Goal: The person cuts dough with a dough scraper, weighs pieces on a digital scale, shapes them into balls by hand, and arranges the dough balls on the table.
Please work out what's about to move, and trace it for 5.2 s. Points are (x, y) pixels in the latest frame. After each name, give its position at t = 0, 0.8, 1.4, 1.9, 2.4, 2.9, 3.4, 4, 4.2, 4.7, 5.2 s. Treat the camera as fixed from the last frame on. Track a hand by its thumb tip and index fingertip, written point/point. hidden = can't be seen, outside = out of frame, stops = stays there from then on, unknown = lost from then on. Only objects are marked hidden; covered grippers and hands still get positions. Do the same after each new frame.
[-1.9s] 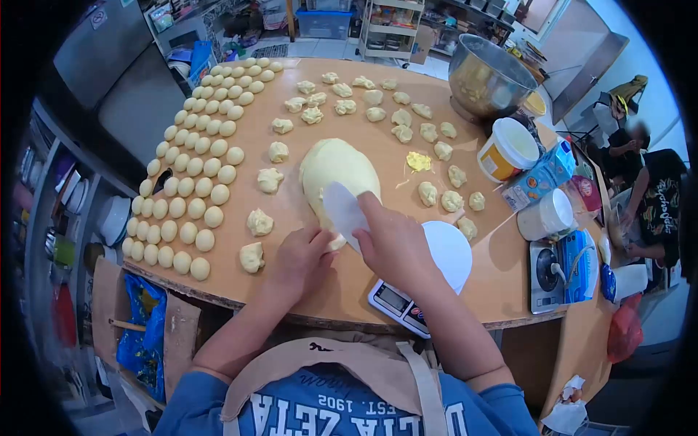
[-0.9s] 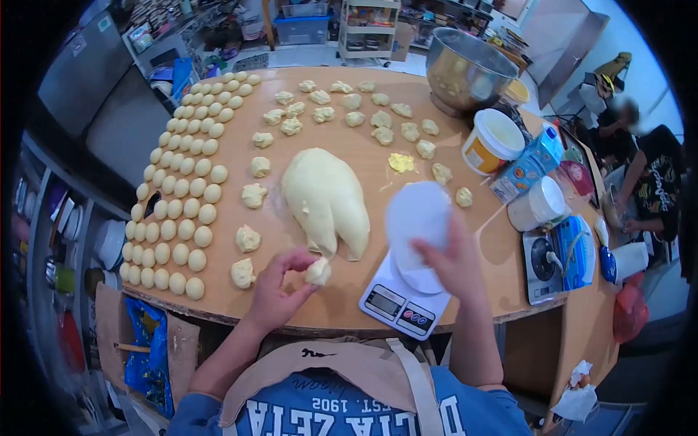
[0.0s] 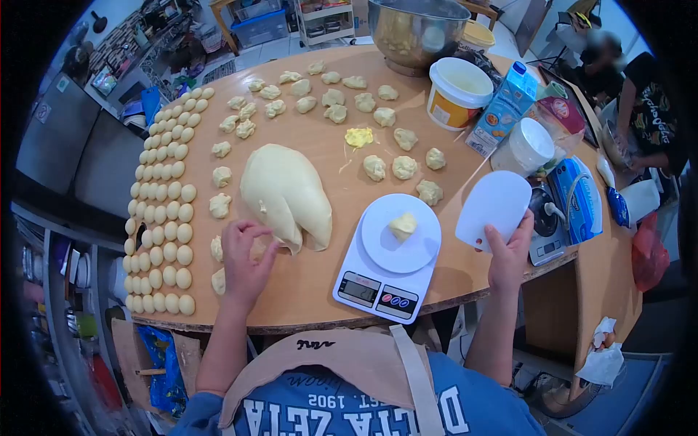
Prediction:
white plastic dough scraper: (493, 209) (254, 225) (354, 205) (510, 216) (480, 213) (448, 223) (387, 219) (475, 209) (471, 211) (398, 217) (494, 214)
left hand: (277, 247)/(268, 231) (281, 253)/(280, 247) (319, 284)/(319, 265) (401, 286)/(403, 245) (306, 228)/(296, 206) (400, 296)/(410, 248) (397, 309)/(400, 254) (300, 246)/(291, 225) (347, 266)/(343, 237) (392, 297)/(393, 244) (327, 259)/(318, 220)
right hand: (487, 225)/(515, 198) (283, 239)/(247, 205) (368, 235)/(377, 171) (506, 234)/(542, 203) (478, 225)/(507, 202) (452, 245)/(477, 210) (417, 237)/(397, 196) (474, 222)/(501, 198) (470, 229)/(498, 199) (422, 242)/(410, 197) (487, 232)/(522, 214)

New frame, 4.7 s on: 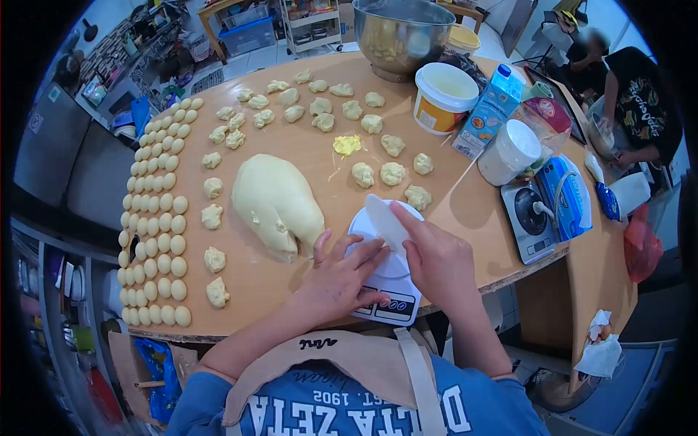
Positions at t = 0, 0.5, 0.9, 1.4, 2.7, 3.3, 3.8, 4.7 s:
white plastic dough scraper: (387, 223) (482, 216) (467, 215) (440, 228) (447, 219) (322, 157) (338, 192) (373, 267)
large dough mass: (277, 203) (277, 203) (277, 203) (277, 203) (277, 203) (265, 208) (240, 224) (264, 215)
white digital kitchen scale: (390, 272) (390, 272) (390, 272) (390, 272) (390, 272) (390, 272) (390, 272) (425, 276)
small dough piece: (394, 232) (394, 232) (394, 232) (398, 233) (287, 132) stops
left hand: (385, 302)/(384, 250) (319, 266)/(310, 229) (298, 259)/(285, 228) (393, 255)/(398, 218) (280, 208)/(272, 178) (226, 211)/(223, 206) (230, 206)/(226, 204) (249, 206)/(229, 198)
right hand: (411, 246)/(398, 204) (476, 234)/(510, 215) (467, 227)/(491, 206) (445, 236)/(459, 213) (450, 231)/(461, 220) (326, 163)/(332, 135) (258, 212)/(249, 192) (383, 282)/(391, 260)

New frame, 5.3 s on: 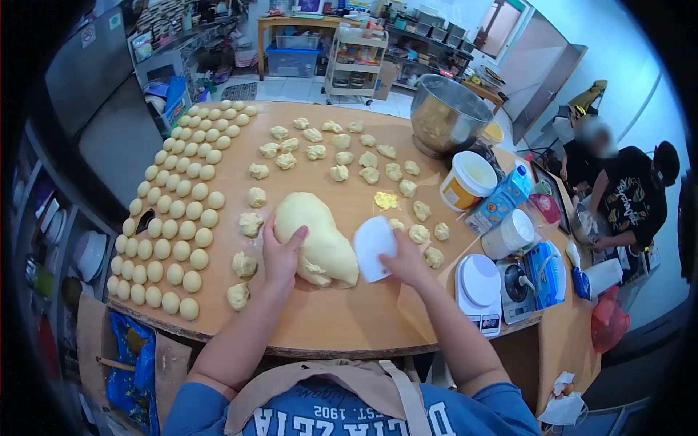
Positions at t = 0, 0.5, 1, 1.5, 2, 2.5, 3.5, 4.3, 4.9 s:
white plastic dough scraper: (374, 247) (371, 262) (324, 220) (325, 180) (301, 212) (332, 275) (418, 249) (409, 280) (413, 282)
large dough mass: (314, 238) (315, 241) (307, 240) (263, 234) (242, 240) (257, 240) (407, 282) (388, 274) (388, 274)
left hand: (306, 227)/(278, 214) (303, 230)/(277, 214) (297, 220)/(269, 215) (207, 234)/(250, 198) (226, 220)/(245, 196) (240, 221)/(264, 197) (400, 262)/(379, 257) (385, 300)/(376, 253) (187, 286)/(158, 270)
right hand: (379, 257)/(386, 236) (377, 270)/(385, 248) (311, 235)/(310, 217) (336, 193)/(346, 171) (307, 213)/(316, 196) (340, 281)/(350, 266) (435, 269)/(429, 252) (413, 306)/(414, 279) (446, 257)/(446, 246)

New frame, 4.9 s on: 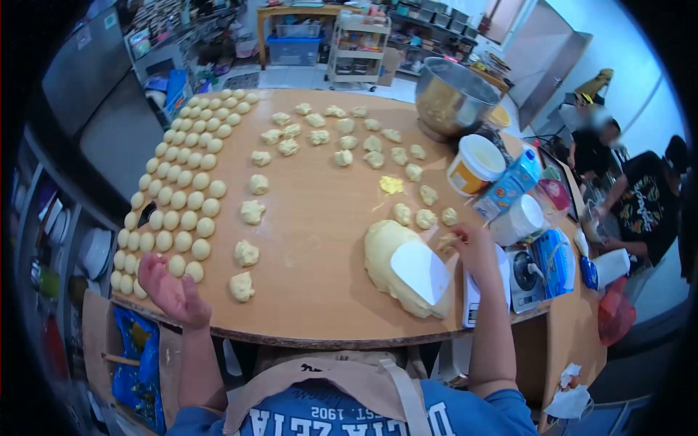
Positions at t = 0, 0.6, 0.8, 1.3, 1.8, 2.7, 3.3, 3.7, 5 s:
small roundish dough piece: (448, 243) (481, 219) (454, 235) (317, 295) stops
left hand: (185, 277)/(156, 262) (219, 283)/(199, 272) (223, 283)/(205, 270) (220, 282)/(202, 272) (214, 286)/(195, 272) (221, 282)/(203, 268) (222, 282)/(206, 267) (221, 284)/(204, 268) (229, 279)/(212, 265)
right hand: (454, 243)/(454, 231) (474, 228)/(475, 212) (445, 245)/(456, 216) (311, 271)/(304, 232) (282, 311)/(269, 283) (315, 315)/(315, 299) (283, 298)/(286, 292) (292, 313)/(294, 309) (283, 267)/(275, 249)

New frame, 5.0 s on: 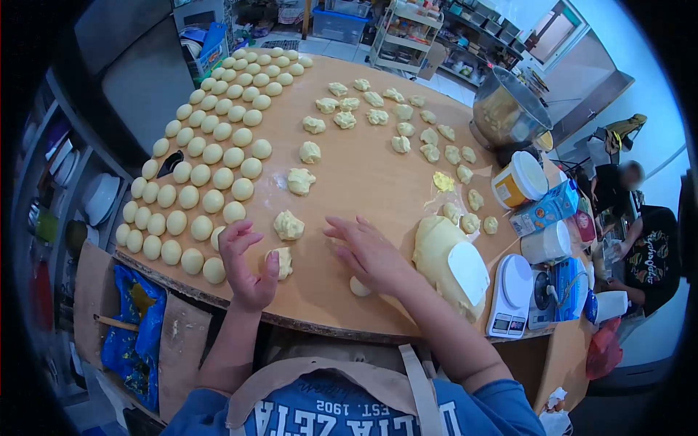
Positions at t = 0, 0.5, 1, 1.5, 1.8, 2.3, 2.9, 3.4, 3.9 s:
right hand: (338, 250)/(331, 228) (350, 271)/(340, 256) (334, 312)/(334, 303) (345, 265)/(351, 262) (352, 275)/(358, 272) (338, 307)/(348, 302) (336, 300)/(350, 296) (393, 253)/(403, 240) (331, 294)/(336, 289)

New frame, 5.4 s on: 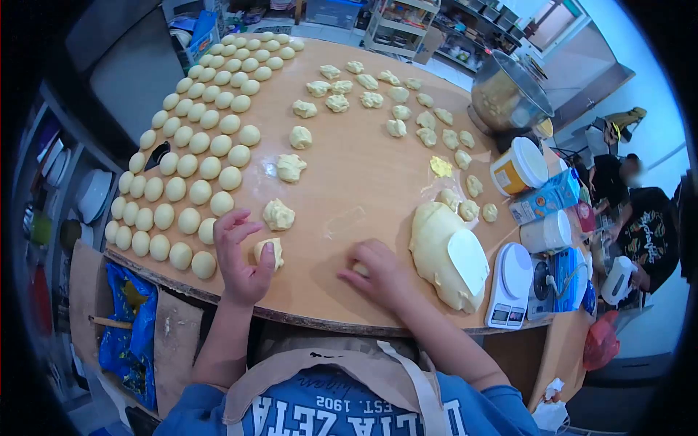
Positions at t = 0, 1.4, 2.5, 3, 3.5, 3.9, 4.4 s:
small roundish dough piece: (361, 269) (389, 306) (408, 312) (319, 209) (262, 111) stops
left hand: (267, 247)/(254, 225) (317, 296)/(300, 256) (393, 316)/(399, 284) (313, 218)/(304, 182) (266, 121)/(261, 106) (309, 143)/(303, 128) (365, 274)/(368, 251)
right hand: (342, 276)/(352, 262) (383, 317)/(395, 289) (426, 317)/(425, 313) (387, 279)/(390, 264) (373, 273)/(384, 247) (369, 272)/(382, 246) (410, 260)/(427, 240)

